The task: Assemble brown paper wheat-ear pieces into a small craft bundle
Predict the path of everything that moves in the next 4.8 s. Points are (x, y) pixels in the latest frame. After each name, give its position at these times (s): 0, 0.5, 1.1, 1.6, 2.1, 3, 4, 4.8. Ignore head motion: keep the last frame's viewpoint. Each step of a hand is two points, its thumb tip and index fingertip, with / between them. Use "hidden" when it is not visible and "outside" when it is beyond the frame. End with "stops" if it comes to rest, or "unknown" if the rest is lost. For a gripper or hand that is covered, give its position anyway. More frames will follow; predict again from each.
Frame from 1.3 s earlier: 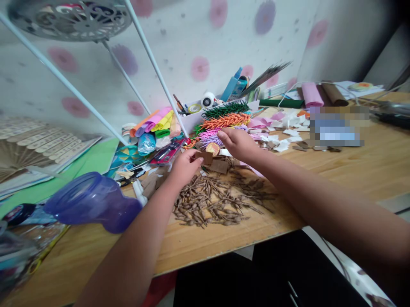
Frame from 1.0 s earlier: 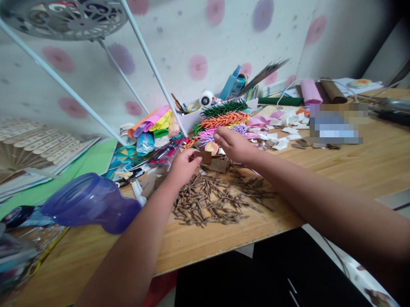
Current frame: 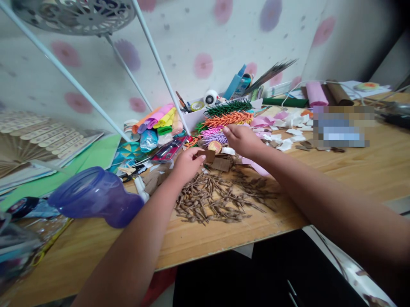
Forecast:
right hand: (221, 130)/(226, 141) (221, 130)/(228, 142) (226, 136)/(220, 134) (220, 135)/(226, 141) (224, 133)/(225, 138) (216, 141)/(220, 149) (209, 160)/(213, 159) (209, 156)/(202, 156)

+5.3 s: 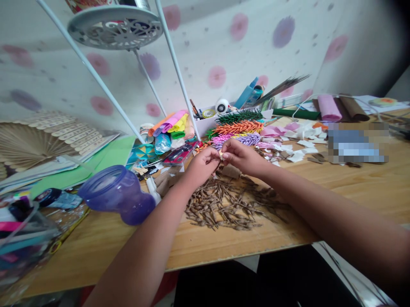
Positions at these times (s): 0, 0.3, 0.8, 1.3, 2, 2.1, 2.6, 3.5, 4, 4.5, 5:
brown crepe paper piece: (217, 167) (214, 170) (214, 165) (214, 168) (214, 169) (214, 169) (214, 168) (213, 167) (211, 166) (212, 166) (207, 160)
left hand: (220, 160)/(220, 159) (222, 160)/(223, 163) (217, 155)/(217, 158) (220, 156)/(219, 159) (219, 160)/(221, 157) (219, 159)/(220, 157) (218, 156)/(220, 155) (219, 158)/(219, 160) (215, 156)/(215, 158) (217, 156)/(217, 157) (212, 151)/(210, 153)

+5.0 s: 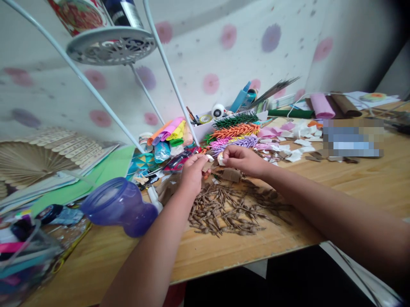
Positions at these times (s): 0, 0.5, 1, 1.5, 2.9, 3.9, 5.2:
brown crepe paper piece: (207, 166) (207, 168) (207, 169) (210, 165) (220, 170) (221, 175) (223, 175)
small white tissue wad: (220, 158) (222, 156) (229, 155) (229, 152) (225, 159) (219, 164) (221, 163)
left hand: (211, 157)/(209, 159) (211, 157)/(210, 159) (210, 160)/(207, 155) (208, 159)/(203, 146) (221, 162)/(224, 167) (218, 164)/(217, 172) (220, 164)/(221, 172)
right hand: (223, 162)/(226, 162) (226, 157)/(220, 154) (224, 159)/(228, 156) (226, 150)/(230, 156) (223, 156)/(225, 164) (222, 165)/(220, 165) (222, 165)/(222, 163)

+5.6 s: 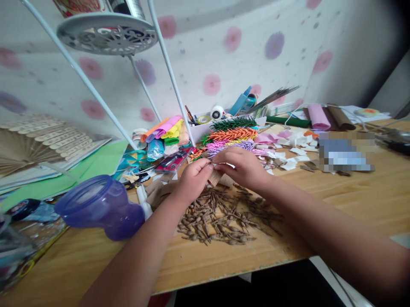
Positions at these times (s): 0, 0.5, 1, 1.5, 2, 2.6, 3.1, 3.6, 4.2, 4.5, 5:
brown crepe paper piece: (215, 177) (213, 170) (216, 173) (212, 167) (214, 163) (219, 167) (222, 178) (216, 165) (211, 159) stops
left hand: (214, 165)/(217, 170) (212, 162)/(215, 167) (217, 168)/(218, 167) (216, 167)/(214, 172) (215, 170)/(214, 178) (220, 178)/(217, 183) (232, 187)/(231, 184) (219, 165)/(223, 165) (212, 162)/(212, 165) (215, 164)/(216, 164) (215, 160)/(213, 157)
right hand: (216, 167)/(215, 165) (218, 162)/(211, 162) (221, 169)/(223, 165) (219, 170)/(216, 171) (222, 166)/(220, 168) (224, 177)/(226, 171) (226, 189)/(222, 177) (217, 174)/(213, 162) (216, 165)/(214, 164) (217, 165)/(217, 163) (217, 165)/(219, 164)

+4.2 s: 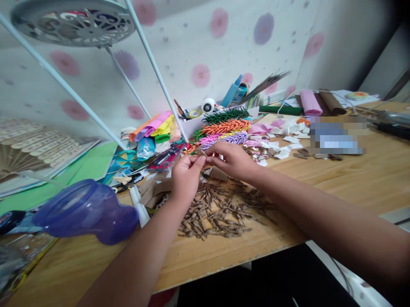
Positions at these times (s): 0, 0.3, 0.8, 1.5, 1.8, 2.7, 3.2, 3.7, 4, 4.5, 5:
left hand: (204, 158)/(204, 161) (207, 159)/(209, 159) (206, 155)/(204, 152) (205, 160)/(204, 155) (206, 161)/(208, 159) (206, 160)/(204, 155) (205, 163)/(207, 158) (204, 162)/(206, 157) (206, 158)/(207, 164) stops
right hand: (208, 160)/(206, 159) (209, 160)/(209, 158) (209, 160)/(211, 159) (209, 156)/(214, 165) (213, 163)/(212, 167) (208, 166)/(207, 160) (209, 161)/(214, 168) (208, 160)/(211, 166) (208, 161)/(213, 168) (206, 157)/(212, 164) (205, 161)/(208, 164)

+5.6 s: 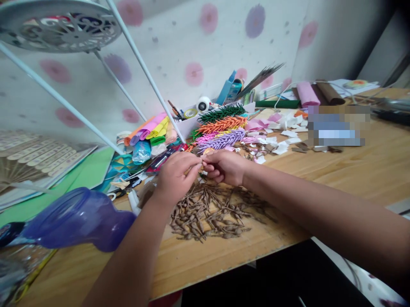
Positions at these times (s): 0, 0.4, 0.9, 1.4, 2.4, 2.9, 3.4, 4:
left hand: (199, 165)/(203, 164) (198, 163)/(199, 158) (199, 168)/(205, 167) (198, 160)/(201, 159) (200, 165)/(201, 165) (199, 161)/(195, 160) (204, 168)/(199, 153) (199, 164)/(200, 161)
right hand: (201, 160)/(208, 165) (203, 160)/(208, 162) (202, 157)/(208, 164) (201, 156)/(206, 159) (201, 156)/(208, 164) (202, 168)/(194, 160) (204, 162)/(201, 155) (201, 167)/(203, 161)

